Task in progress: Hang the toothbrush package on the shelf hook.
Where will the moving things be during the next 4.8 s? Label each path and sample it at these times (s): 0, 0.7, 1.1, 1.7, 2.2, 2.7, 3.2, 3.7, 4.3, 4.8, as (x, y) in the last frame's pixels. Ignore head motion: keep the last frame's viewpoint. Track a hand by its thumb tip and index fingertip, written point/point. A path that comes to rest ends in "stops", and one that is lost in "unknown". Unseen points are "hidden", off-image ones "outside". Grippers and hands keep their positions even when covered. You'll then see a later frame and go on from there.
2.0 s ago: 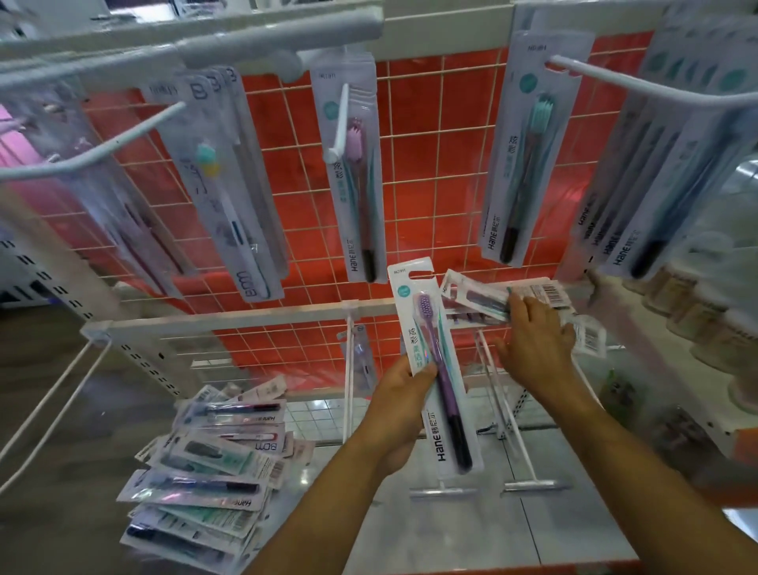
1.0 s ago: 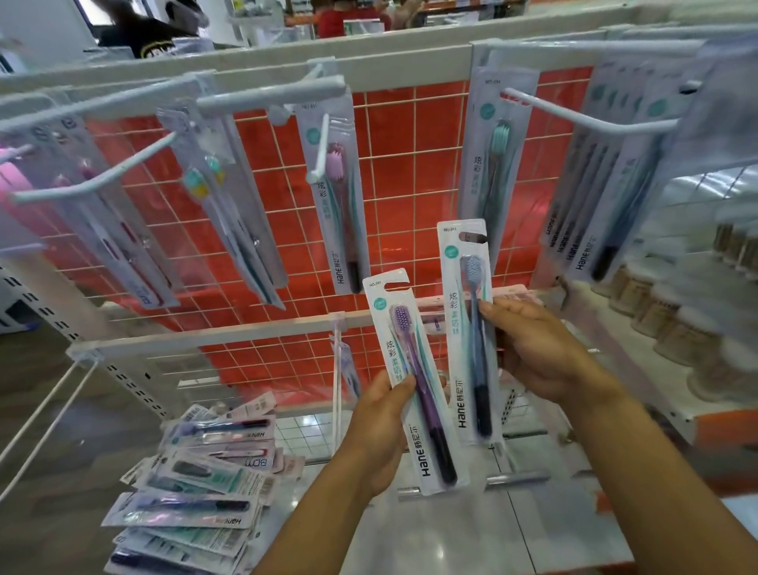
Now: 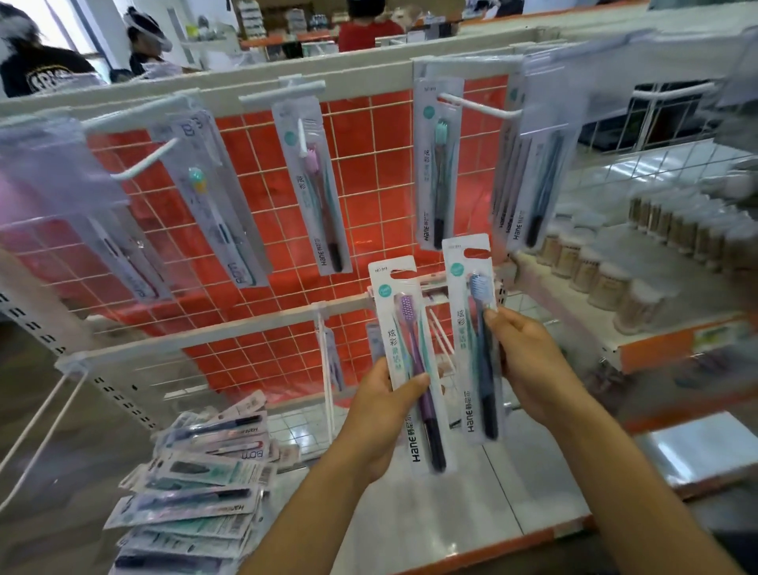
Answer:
purple toothbrush package: (413, 365) (499, 325) (522, 321) (538, 304) (515, 307) (515, 326) (498, 341) (476, 390) (402, 479) (382, 473)
blue toothbrush package: (476, 339) (568, 270) (624, 220) (589, 204) (533, 161) (525, 161) (538, 176) stops
left hand: (428, 375)/(426, 351) (515, 330)/(510, 312) (536, 327)/(535, 308) (552, 308)/(541, 291) (523, 313)/(525, 296) (525, 329)/(519, 312) (496, 342)/(506, 331) (465, 392)/(484, 381) (382, 498)/(394, 480) (370, 477)/(375, 465)
right hand: (479, 306)/(460, 322) (604, 234)/(573, 250) (673, 195)/(653, 213) (638, 172)/(613, 195) (570, 139)/(540, 171) (548, 186)/(534, 205) (537, 275)/(528, 279) (469, 349)/(453, 344) (407, 444)/(387, 442) (386, 456)/(375, 461)

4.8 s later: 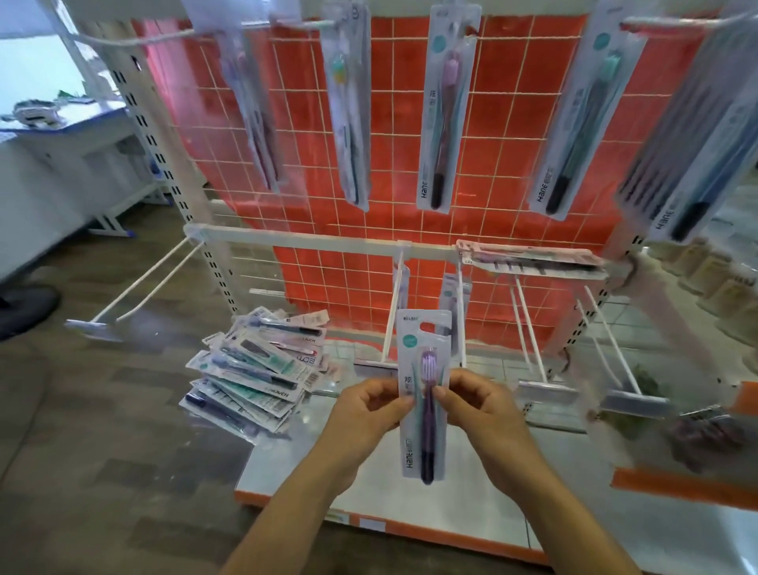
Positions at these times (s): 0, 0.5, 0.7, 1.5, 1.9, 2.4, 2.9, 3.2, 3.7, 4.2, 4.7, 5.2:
purple toothbrush package: (424, 396) (411, 422) (414, 431) (443, 399) (458, 377) (464, 372) (463, 360) (456, 376) (454, 360) (449, 314) (452, 301) (441, 302)
left hand: (411, 395)/(419, 387) (395, 424)/(405, 415) (398, 437)/(409, 429) (424, 434)/(435, 428) (436, 424)/(443, 419) (440, 423)/(449, 411) (441, 419)/(449, 411) (441, 407)/(449, 410) (441, 389)/(449, 392) (437, 353)/(438, 341) (438, 341)/(437, 328) (437, 366)/(438, 370)
right hand: (433, 381)/(421, 382) (420, 420)/(404, 416) (421, 429)/(408, 429) (444, 426)/(432, 417) (456, 413)/(444, 415) (462, 409)/(451, 403) (462, 402)/(450, 403) (460, 398)/(452, 400) (460, 379)/(450, 377) (457, 331)/(452, 335) (458, 313)/(456, 330) (455, 368)/(448, 382)

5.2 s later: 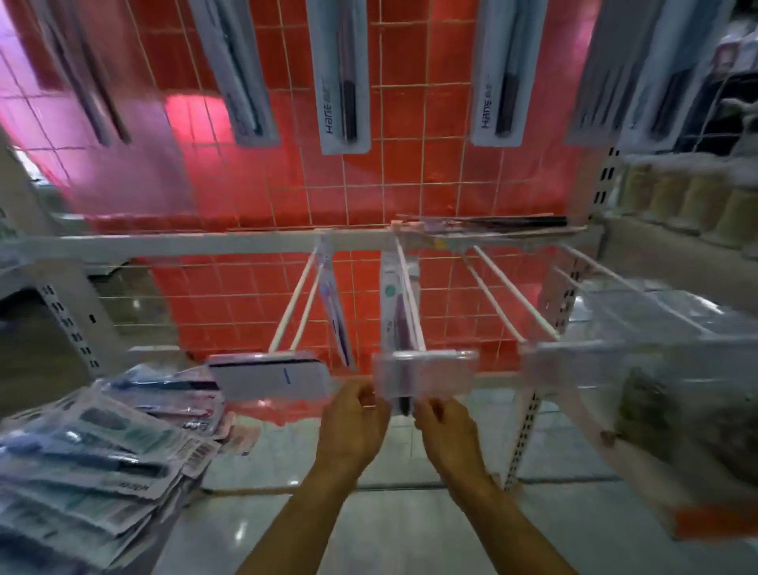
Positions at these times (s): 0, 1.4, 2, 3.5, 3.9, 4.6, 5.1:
pink toothbrush package: (491, 223) (491, 223) (474, 228) (493, 155) (498, 151) (431, 152) (372, 162)
yellow-and-teal bristle toothbrush package: hidden (497, 205) (468, 245) (479, 162) (448, 146) (339, 137) (271, 156)
left hand: (388, 389)/(392, 396) (466, 259)/(460, 244) (481, 253)/(467, 251) (504, 186)/(476, 164) (467, 169)/(447, 154) (347, 152)/(347, 146) (289, 178)/(285, 165)
right hand: (418, 394)/(411, 418) (531, 245)/(523, 218) (497, 242)/(477, 212) (468, 179)/(460, 168) (484, 142)/(464, 133) (435, 120)/(393, 133) (371, 125)/(335, 128)

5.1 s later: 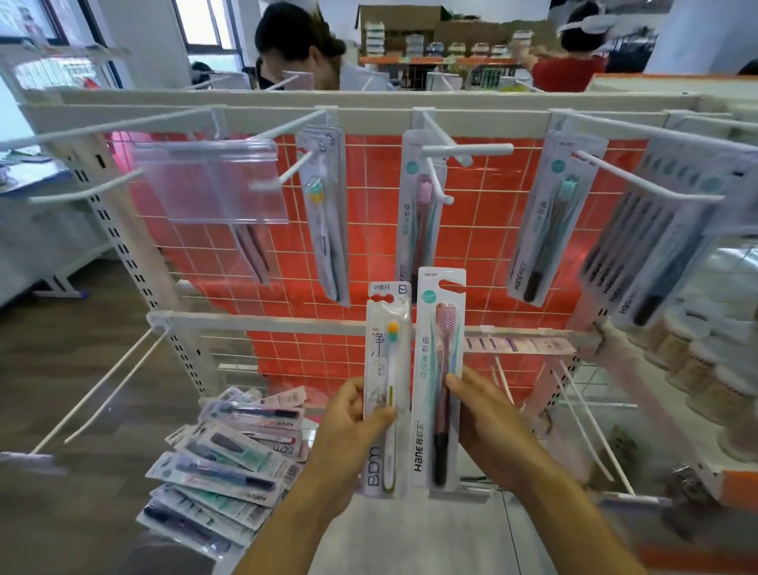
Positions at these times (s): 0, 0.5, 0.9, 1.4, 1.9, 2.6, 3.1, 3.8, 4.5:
pink toothbrush package: (439, 379) (419, 379) (438, 351) (451, 297) (440, 291) (429, 294) (426, 228) stops
yellow-and-teal bristle toothbrush package: (386, 389) (358, 384) (354, 376) (358, 360) (367, 360) (364, 355) (359, 356) (280, 383) (270, 426)
left hand: (397, 406)/(390, 384) (368, 398)/(362, 378) (360, 390)/(357, 372) (365, 376)/(362, 356) (377, 375)/(372, 358) (375, 372)/(370, 352) (363, 370)/(363, 354) (284, 397)/(288, 380) (275, 435)/(283, 418)
right hand: (443, 374)/(420, 361) (417, 396)/(404, 364) (435, 392)/(422, 347) (444, 310)/(429, 297) (422, 311)/(414, 300) (421, 303)/(409, 293) (421, 242)/(422, 241) (409, 311)/(417, 322) (382, 402)/(367, 399)

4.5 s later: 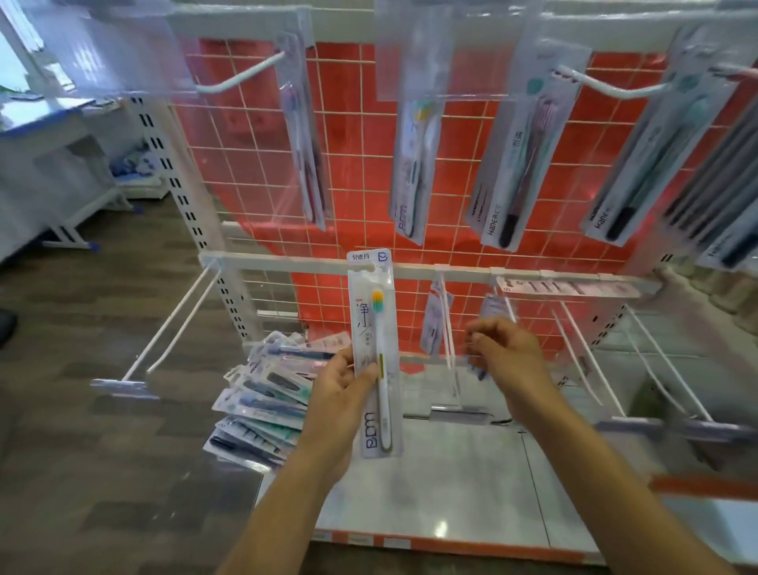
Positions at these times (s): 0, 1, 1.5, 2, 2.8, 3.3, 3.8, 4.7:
yellow-and-teal bristle toothbrush package: (374, 353) (430, 409) (310, 348) (241, 327) (419, 392) (570, 488) (539, 469) (574, 496)
left hand: (379, 363)/(384, 347) (426, 420)/(428, 400) (308, 357)/(319, 343) (259, 350)/(265, 334) (425, 467)/(431, 435) (536, 530)/(536, 517) (528, 497)/(526, 477) (567, 491)/(571, 495)
right hand: (475, 334)/(463, 331) (431, 420)/(425, 404) (336, 348)/(325, 347) (269, 329)/(258, 333) (418, 430)/(414, 411) (547, 492)/(542, 475) (528, 488)/(532, 463) (589, 474)/(572, 461)

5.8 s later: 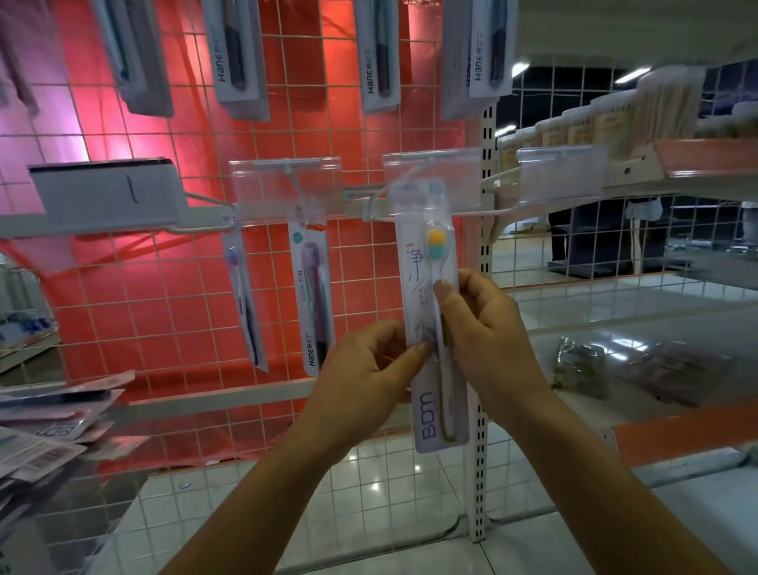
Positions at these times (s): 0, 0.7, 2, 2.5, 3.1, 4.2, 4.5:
yellow-and-teal bristle toothbrush package: (430, 315) (402, 305) (375, 261) (375, 261) (375, 261) hidden hidden
yellow-and-teal bristle toothbrush package: (381, 188) (381, 188) (381, 188) (381, 188) (381, 188) (371, 70) (377, 67)
left hand: (429, 339)/(436, 339) (383, 363)/(376, 347) (371, 350)/(377, 343) (398, 165)/(401, 176) (288, 105)/(300, 117) outside outside
right hand: (436, 279)/(421, 281) (408, 282)/(397, 295) (368, 337)/(372, 340) (368, 68)/(342, 142) (370, 157)/(367, 148) outside outside

